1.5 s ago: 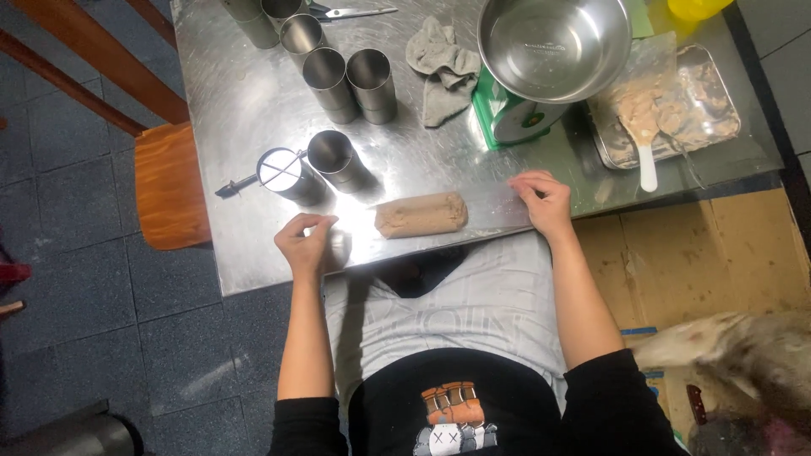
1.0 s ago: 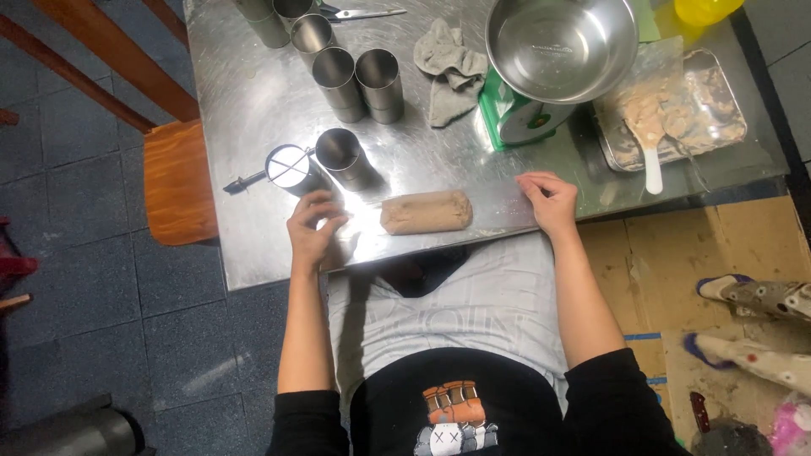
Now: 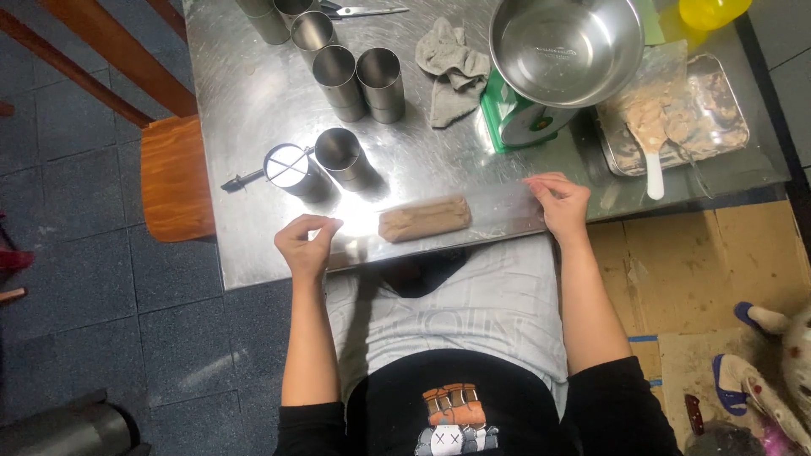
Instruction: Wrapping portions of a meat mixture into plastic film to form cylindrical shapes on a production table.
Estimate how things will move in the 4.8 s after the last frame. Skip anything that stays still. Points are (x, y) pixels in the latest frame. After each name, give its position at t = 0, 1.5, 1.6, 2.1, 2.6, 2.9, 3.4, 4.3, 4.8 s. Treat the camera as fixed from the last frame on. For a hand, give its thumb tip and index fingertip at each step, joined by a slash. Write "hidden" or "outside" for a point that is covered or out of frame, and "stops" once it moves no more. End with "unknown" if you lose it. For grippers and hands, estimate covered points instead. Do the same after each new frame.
left hand: (341, 219)/(335, 223) (403, 231)/(414, 204) (409, 227)/(416, 207) (396, 212)/(400, 211) (403, 239)/(407, 210) (409, 210)/(408, 211) (407, 211)/(401, 218) (414, 214)/(412, 212) (405, 227)/(404, 223)
right hand: (528, 181)/(527, 184) (429, 214)/(429, 199) (431, 210)/(429, 199) (428, 206)/(435, 203) (431, 209)/(433, 203) (419, 214)/(418, 207) (434, 204)/(443, 202) (434, 203)/(444, 203) (443, 209)/(449, 215)

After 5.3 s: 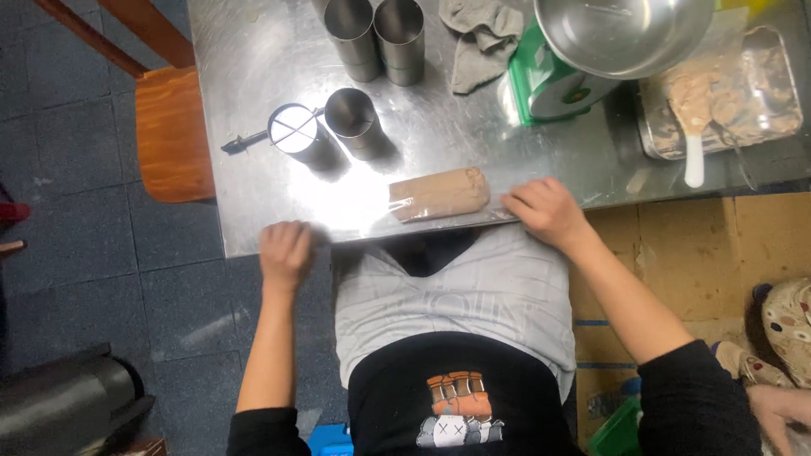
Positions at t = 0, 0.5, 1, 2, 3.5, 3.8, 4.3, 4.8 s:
left hand: (313, 228)/(311, 235) (321, 231)/(316, 220) (421, 219)/(417, 185) (318, 186)/(316, 181) (341, 191)/(343, 195) (340, 187)/(342, 189) (357, 201)/(349, 196) (350, 191)/(347, 191)
right hand: (504, 204)/(507, 201) (526, 200)/(524, 193) (463, 203)/(460, 180) (501, 171)/(502, 168) (534, 165)/(534, 165) (540, 163)/(538, 168) (543, 163)/(541, 165) (543, 156)/(540, 160)

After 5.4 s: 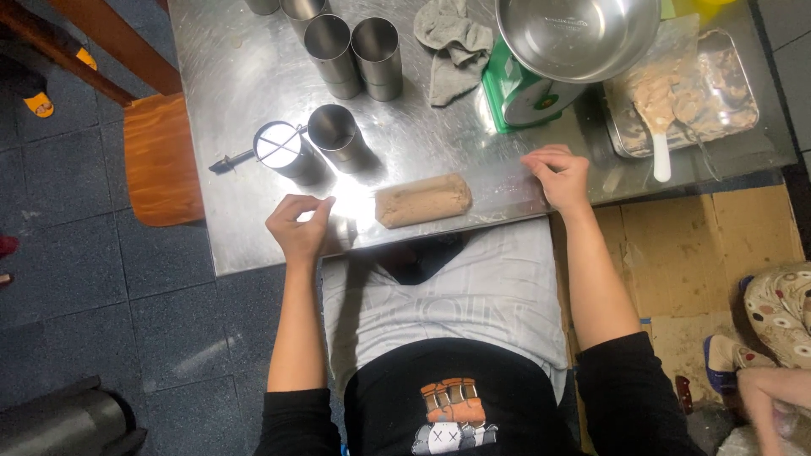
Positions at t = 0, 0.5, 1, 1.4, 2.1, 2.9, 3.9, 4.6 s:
left hand: (330, 197)/(326, 204) (329, 197)/(324, 202) (326, 193)/(318, 198) (327, 199)/(315, 199) (402, 207)/(411, 175) (405, 197)/(402, 194) (394, 189)/(391, 192) (322, 218)/(323, 202)
right hand: (523, 158)/(525, 161) (525, 160)/(528, 160) (530, 161)/(532, 162) (534, 162)/(539, 162) (424, 196)/(433, 183) (417, 191)/(424, 189) (413, 183)/(427, 183) (442, 194)/(444, 183)

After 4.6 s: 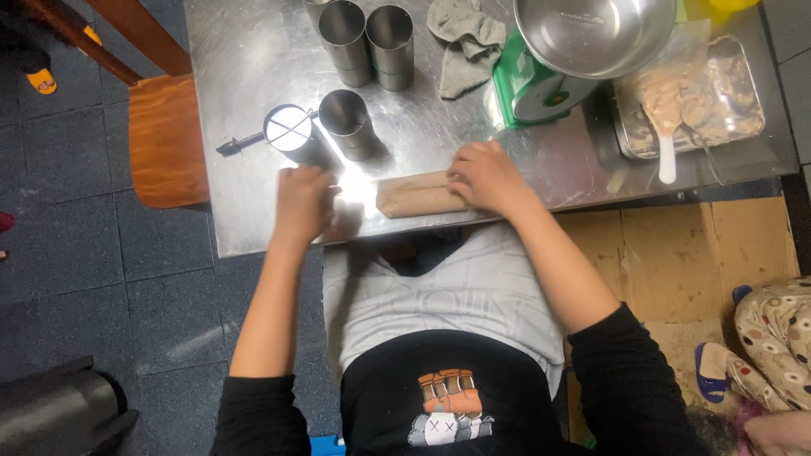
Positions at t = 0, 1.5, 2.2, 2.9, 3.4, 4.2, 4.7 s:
left hand: (329, 207)/(330, 191) (394, 207)/(406, 176) (392, 198)/(395, 192) (398, 218)/(399, 190) (401, 198)/(400, 200) (350, 232)/(358, 220) (415, 209)/(421, 203)
right hand: (450, 188)/(452, 177) (431, 185)/(434, 177) (433, 186)/(440, 183) (433, 191)/(439, 184) (438, 190)/(444, 194) (510, 213)/(501, 210) (446, 212)/(446, 198)

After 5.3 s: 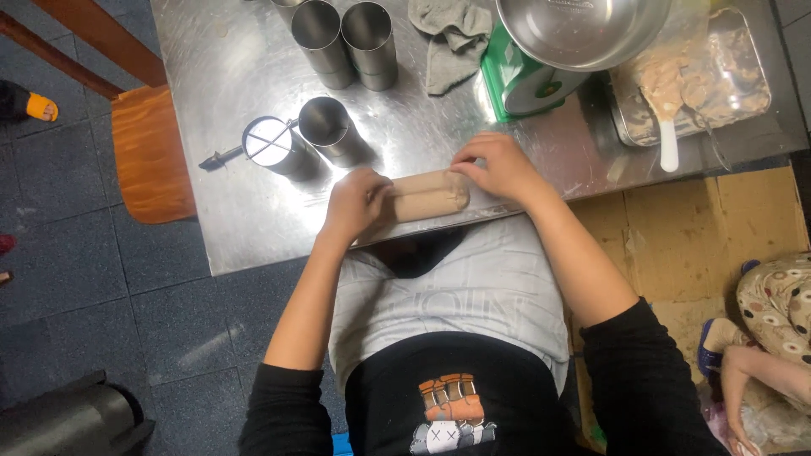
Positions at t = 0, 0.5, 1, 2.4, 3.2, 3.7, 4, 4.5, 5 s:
left hand: (387, 189)/(390, 187) (396, 189)/(396, 185) (396, 186)/(397, 187) (406, 218)/(415, 198) (403, 202)/(411, 193) (408, 204)/(413, 196) (408, 204)/(414, 195) (397, 201)/(405, 192) (392, 204)/(393, 189)
right hand: (452, 168)/(453, 165) (456, 180)/(458, 173) (445, 179)/(448, 177) (448, 187)/(445, 185) (482, 195)/(481, 197) (462, 208)/(469, 189) (446, 189)/(451, 186) (435, 186)/(437, 183) (437, 182)/(440, 179)

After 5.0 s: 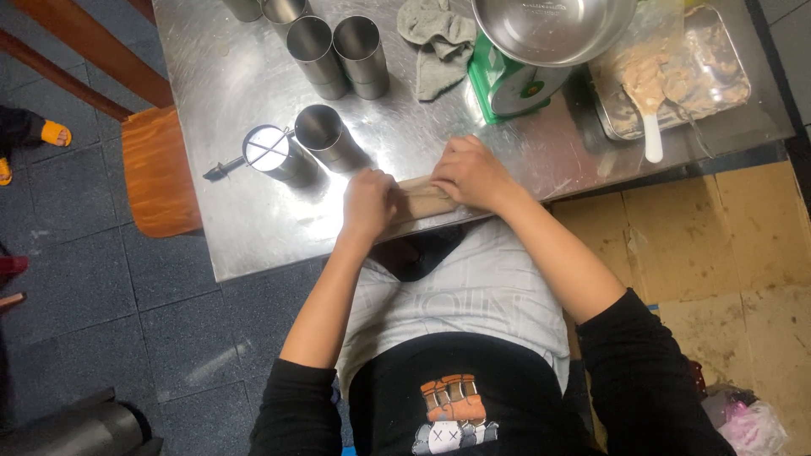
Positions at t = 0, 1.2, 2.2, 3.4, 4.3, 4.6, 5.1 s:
left hand: (391, 208)/(390, 194) (400, 218)/(392, 206) (394, 200)/(392, 201) (320, 199)/(325, 193) (355, 198)/(361, 192) (356, 205)/(361, 197) (360, 207)/(364, 186)
right hand: (431, 183)/(434, 180) (418, 193)/(428, 199) (413, 187)/(418, 193) (457, 180)/(460, 169) (461, 169)/(464, 168) (467, 176)/(471, 175) (453, 181)/(456, 166)

